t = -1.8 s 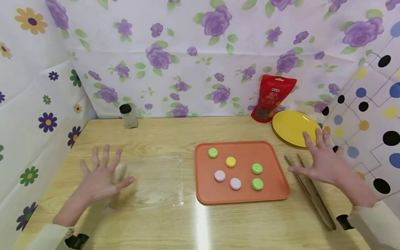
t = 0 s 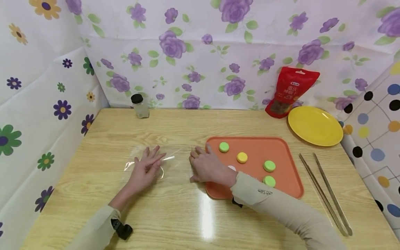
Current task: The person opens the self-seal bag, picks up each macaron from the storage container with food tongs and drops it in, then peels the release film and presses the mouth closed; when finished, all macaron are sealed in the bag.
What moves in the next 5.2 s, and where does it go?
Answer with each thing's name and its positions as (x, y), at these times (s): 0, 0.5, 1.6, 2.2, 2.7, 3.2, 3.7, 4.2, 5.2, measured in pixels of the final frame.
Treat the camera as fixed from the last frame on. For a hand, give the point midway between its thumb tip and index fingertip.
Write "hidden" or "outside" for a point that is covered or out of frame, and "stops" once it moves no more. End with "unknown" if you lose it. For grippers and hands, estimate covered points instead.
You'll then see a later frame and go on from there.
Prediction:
metal food tongs: (326, 194) (326, 194) (330, 184) (317, 186) (315, 184) (302, 175) (243, 164) (205, 160) (195, 162)
green macaron: (269, 166) (269, 166) (269, 166) (269, 166) (270, 165) (257, 160) (202, 161) (168, 162) (153, 162)
right hand: (187, 168) (248, 156) (316, 178) (298, 178) (294, 175) (280, 170) (227, 162) (192, 159) (188, 162)

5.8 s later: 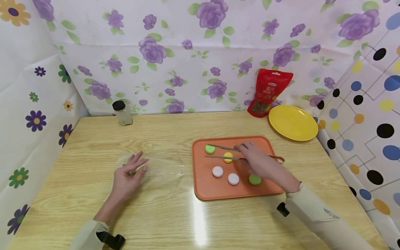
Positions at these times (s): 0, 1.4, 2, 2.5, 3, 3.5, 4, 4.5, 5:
metal food tongs: (244, 155) (243, 149) (205, 160) (181, 166) (176, 167) (203, 163) (271, 169) (305, 190) (298, 190)
green macaron: (210, 149) (206, 149) (167, 168) (145, 179) (140, 181) stops
right hand: (233, 155) (231, 149) (195, 161) (171, 167) (166, 170) (195, 162) (256, 167) (286, 184) (281, 185)

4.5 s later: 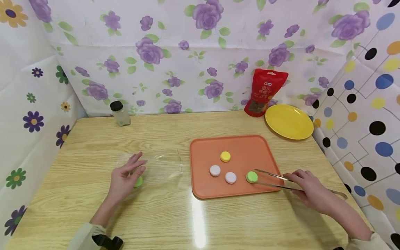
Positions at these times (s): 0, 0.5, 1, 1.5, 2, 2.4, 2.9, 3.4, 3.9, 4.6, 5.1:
metal food tongs: (300, 187) (294, 188) (295, 187) (267, 175) (215, 165) (192, 163) (184, 162) (180, 163) (199, 162) (262, 160) (265, 163)
green macaron: (252, 177) (252, 177) (251, 177) (226, 169) (176, 166) (154, 166) (148, 159) stops
right hand: (282, 182) (277, 183) (276, 182) (251, 173) (204, 164) (180, 164) (172, 162) (170, 162) (188, 160) (247, 158) (252, 161)

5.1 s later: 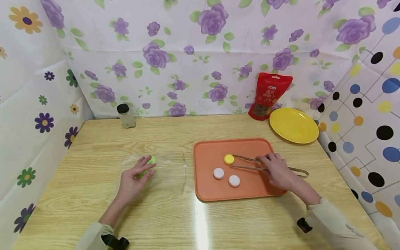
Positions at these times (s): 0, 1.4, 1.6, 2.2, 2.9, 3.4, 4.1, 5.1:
metal food tongs: (269, 167) (249, 164) (236, 164) (198, 163) (187, 163) (187, 164) (188, 164) (220, 164)
yellow macaron: (229, 159) (210, 161) (198, 164) (161, 171) (152, 172) stops
right hand: (256, 164) (236, 162) (224, 163) (188, 164) (176, 165) (176, 164) (178, 165) (209, 163)

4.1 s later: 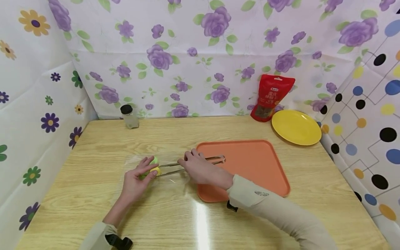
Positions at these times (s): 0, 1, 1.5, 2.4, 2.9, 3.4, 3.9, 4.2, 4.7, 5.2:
metal food tongs: (191, 165) (222, 165) (271, 180) (278, 189) (272, 184) (230, 172) (203, 171) (194, 173) (189, 174) (202, 172)
pale lilac macaron: (236, 182) (236, 182) (236, 182) (236, 181) (229, 177) (190, 170) (165, 177) (156, 182) (153, 184) (153, 184)
right hand: (181, 165) (211, 164) (255, 177) (261, 186) (254, 182) (217, 171) (192, 171) (184, 174) (179, 175) (193, 171)

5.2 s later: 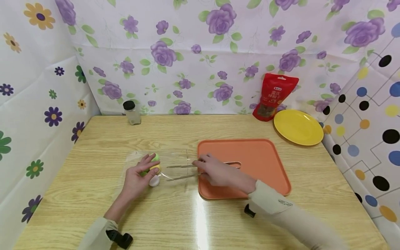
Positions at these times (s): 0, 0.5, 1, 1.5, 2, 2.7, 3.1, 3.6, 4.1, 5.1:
metal food tongs: (204, 169) (246, 171) (262, 176) (261, 178) (254, 176) (212, 167) (202, 164) (198, 162) (202, 163) (265, 163)
pale lilac macaron: (222, 172) (222, 172) (222, 172) (222, 172) (215, 171) (175, 166) (166, 163) stops
right hand: (195, 168) (232, 169) (248, 175) (247, 176) (240, 175) (201, 166) (191, 162) (187, 160) (191, 160) (251, 159)

